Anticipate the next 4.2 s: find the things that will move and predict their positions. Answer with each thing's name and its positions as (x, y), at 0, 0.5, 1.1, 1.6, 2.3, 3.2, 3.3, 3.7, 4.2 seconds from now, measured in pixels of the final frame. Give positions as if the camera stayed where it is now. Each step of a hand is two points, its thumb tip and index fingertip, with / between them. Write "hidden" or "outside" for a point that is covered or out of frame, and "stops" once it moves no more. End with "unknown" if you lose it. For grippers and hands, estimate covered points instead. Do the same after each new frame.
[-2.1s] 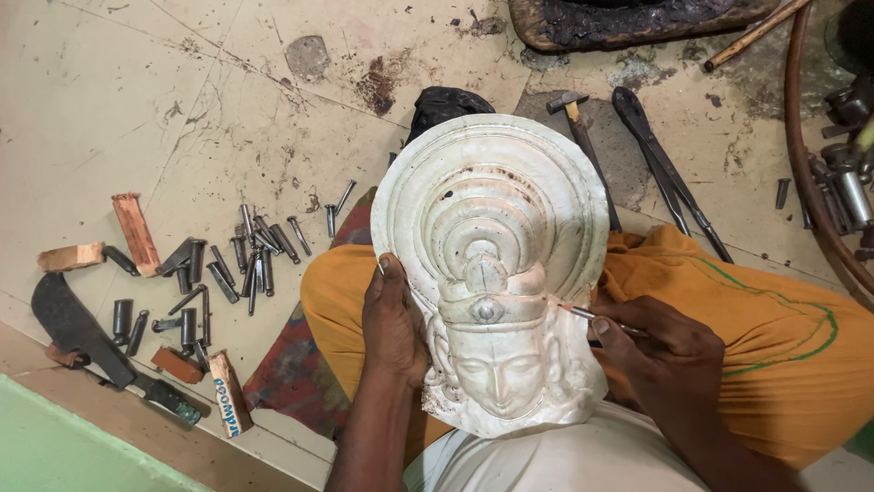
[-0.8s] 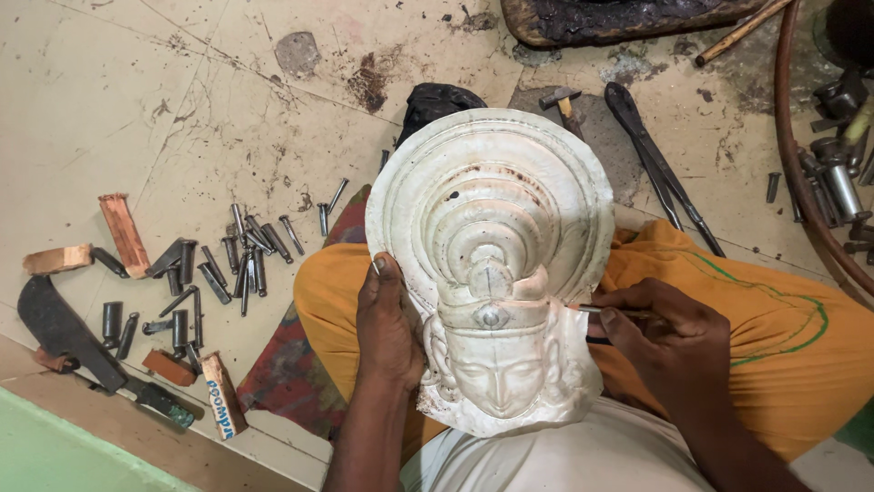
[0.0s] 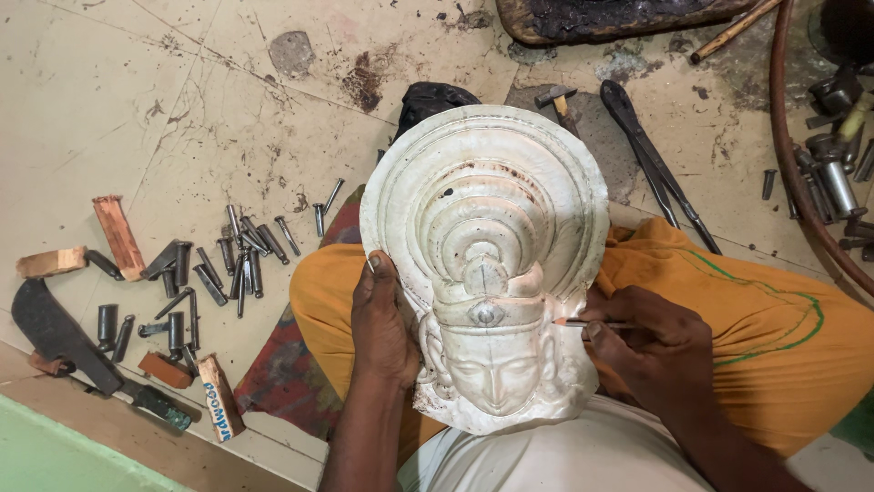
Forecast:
short dark pencil: (598, 323) (599, 322) (603, 331) (596, 343) (603, 366) (607, 378) (596, 370) (609, 374) (625, 372)
right hand: (594, 327)/(593, 317) (593, 329)/(597, 321) (606, 336)/(604, 330) (597, 351)/(592, 339) (594, 374)/(586, 360) (595, 383)/(595, 371) (592, 385)/(588, 361) (606, 381)/(602, 368) (609, 375)/(609, 364)

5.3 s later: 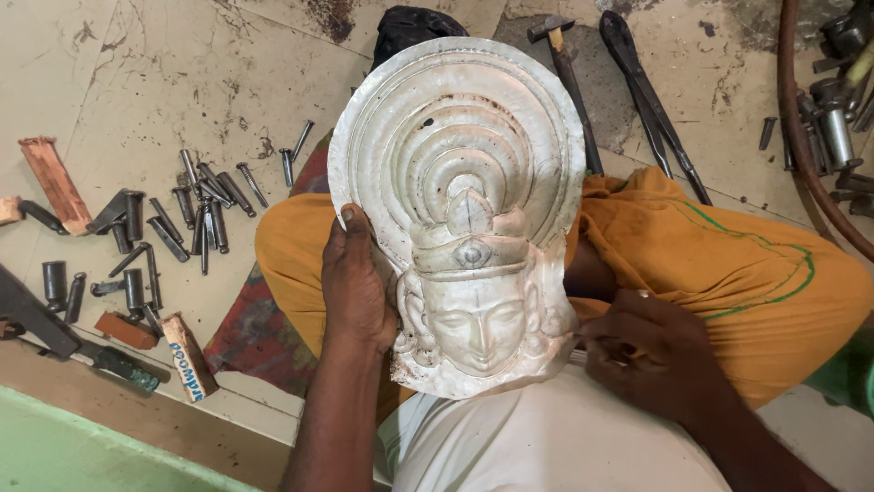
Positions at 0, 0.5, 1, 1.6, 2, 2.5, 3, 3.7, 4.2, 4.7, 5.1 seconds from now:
short dark pencil: (606, 342) (604, 345) (611, 336) (606, 326) (597, 339) (600, 326) (606, 339) (599, 340) (602, 340) (589, 337) (604, 351)
right hand: (591, 348)/(590, 330) (590, 353)/(587, 336) (598, 338)/(596, 324) (598, 331)/(598, 317) (585, 347)/(585, 326) (596, 331)/(598, 318) (598, 346)/(599, 330) (586, 348)/(585, 328) (592, 348)/(590, 326) (584, 348)/(581, 328) (591, 354)/(586, 338)

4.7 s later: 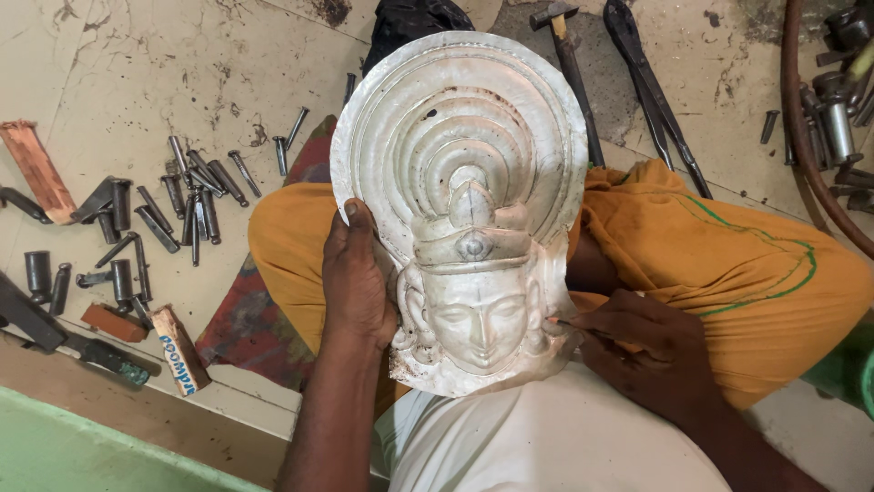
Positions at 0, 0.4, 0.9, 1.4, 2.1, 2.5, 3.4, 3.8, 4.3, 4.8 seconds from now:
short dark pencil: (589, 329) (604, 344) (616, 291) (597, 263) (600, 269) (600, 268) (602, 293) (602, 284) (603, 295) (600, 317)
left hand: (355, 201)/(386, 183) (358, 203)/(385, 183) (357, 202)/(384, 182) (349, 200)/(379, 175) (351, 197)/(379, 167) stops
right hand: (584, 341)/(581, 321) (590, 347)/(585, 331) (618, 297)/(619, 272) (584, 265)/(588, 239) (588, 275)/(590, 258) (588, 275)/(585, 254) (584, 303)/(575, 286) (583, 290)/(579, 278) (585, 305)/(577, 289) (579, 327)/(577, 309)

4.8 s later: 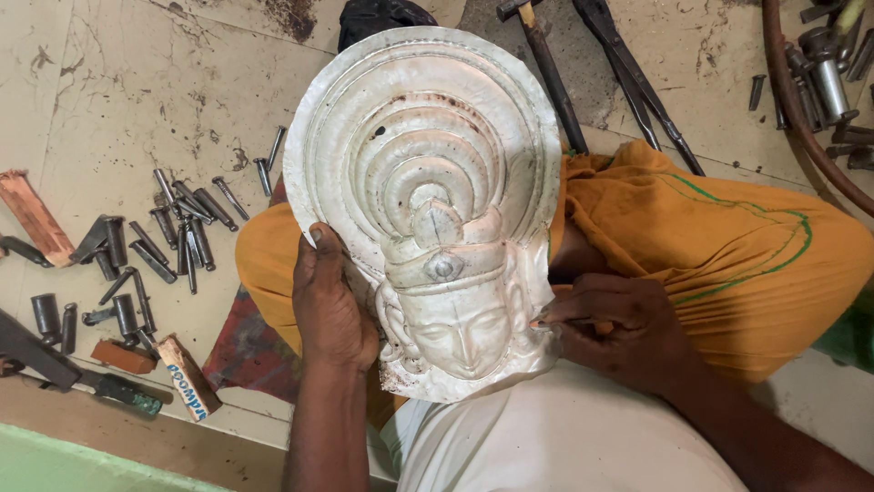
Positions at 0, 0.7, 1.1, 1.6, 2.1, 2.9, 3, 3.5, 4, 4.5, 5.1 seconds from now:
embossed silver deity face mask: (434, 215) (438, 212) (432, 212) (416, 207) (390, 173) (414, 183) (419, 185) (477, 161) (504, 147) (497, 159) (502, 157)
short dark pencil: (571, 321) (578, 311) (550, 330) (668, 225) (712, 183) (768, 131) (763, 132) (777, 124) stops
left hand: (319, 225)/(341, 196) (321, 224)/(343, 195) (312, 222)/(336, 193) (292, 222)/(321, 189) (252, 215)/(291, 173) (273, 241)/(316, 182) (281, 240)/(322, 184) (344, 202)/(390, 158) (348, 179)/(401, 140) (344, 175)/(423, 137) (370, 179)/(433, 144)
right hand: (561, 333)/(556, 315) (571, 323)/(564, 301) (546, 341)/(541, 325) (688, 237)/(671, 214) (771, 134)/(762, 122) (768, 113)/(781, 96) (767, 117)/(780, 100) (679, 193)/(572, 187) (664, 188)/(586, 163) (664, 180)/(575, 168) (671, 178)/(589, 159)

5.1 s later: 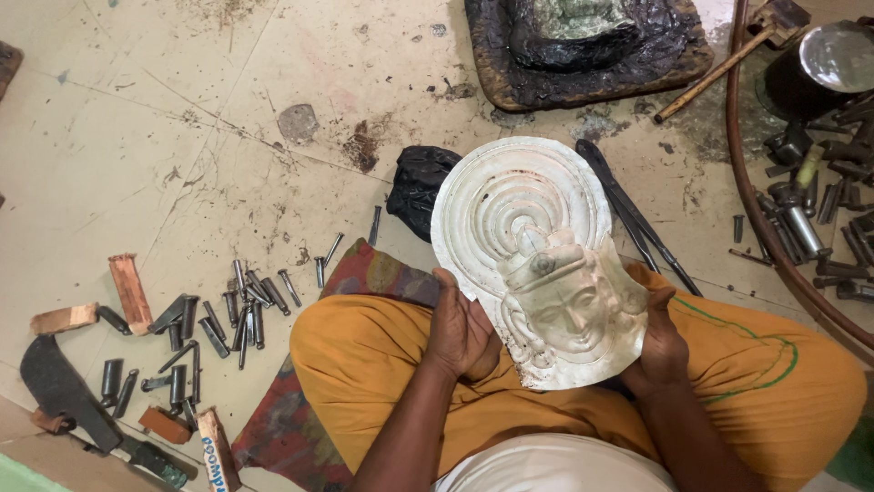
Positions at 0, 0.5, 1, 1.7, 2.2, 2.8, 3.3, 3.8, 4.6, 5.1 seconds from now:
embossed silver deity face mask: (538, 261) (537, 256) (541, 257) (554, 270) (544, 265) (540, 254) (537, 251) (541, 245) (553, 237) (501, 339)
left hand: (439, 268)/(485, 248) (447, 268)/(487, 250) (447, 285)/(494, 266) (475, 351)/(495, 328) (432, 317)/(472, 295) (419, 249)/(466, 226) (415, 230)/(467, 212) (415, 223)/(467, 206) (414, 224)/(470, 202) (386, 253)/(454, 212)
right hand: (670, 286)/(605, 270) (667, 283)/(601, 279) (669, 282)/(607, 276) (665, 284)/(605, 276) (662, 295)/(612, 287) (638, 304)/(612, 296) (624, 304)/(600, 294) (620, 306)/(599, 298) (626, 310)/(612, 305) (623, 420)/(615, 381)

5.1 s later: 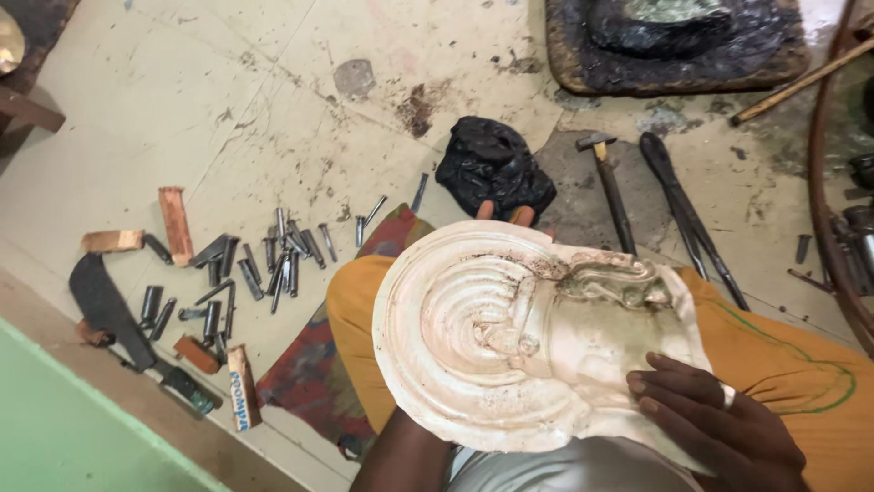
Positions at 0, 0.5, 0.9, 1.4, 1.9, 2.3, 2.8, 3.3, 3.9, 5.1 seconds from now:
embossed silver deity face mask: (535, 339) (549, 354) (564, 350) (499, 327) (497, 290) (479, 184) (487, 185) (501, 189) (505, 186) (493, 170)
left hand: (427, 237)/(499, 204) (418, 259)/(493, 223) (449, 256)/(525, 223) (394, 262)/(469, 229) (401, 242)/(474, 215) (396, 191)/(392, 172) (464, 199)/(400, 134) (462, 177)/(422, 141) (464, 176)/(424, 143) (455, 157)/(417, 128)
right hand: (656, 440)/(652, 398) (679, 470)/(654, 428) (723, 422)/(686, 381) (659, 332)/(678, 281) (572, 280)/(580, 256) (516, 189)/(545, 152) (522, 201)/(546, 174) (521, 194)/(581, 170) (527, 187)/(590, 168) (548, 183)/(544, 205)

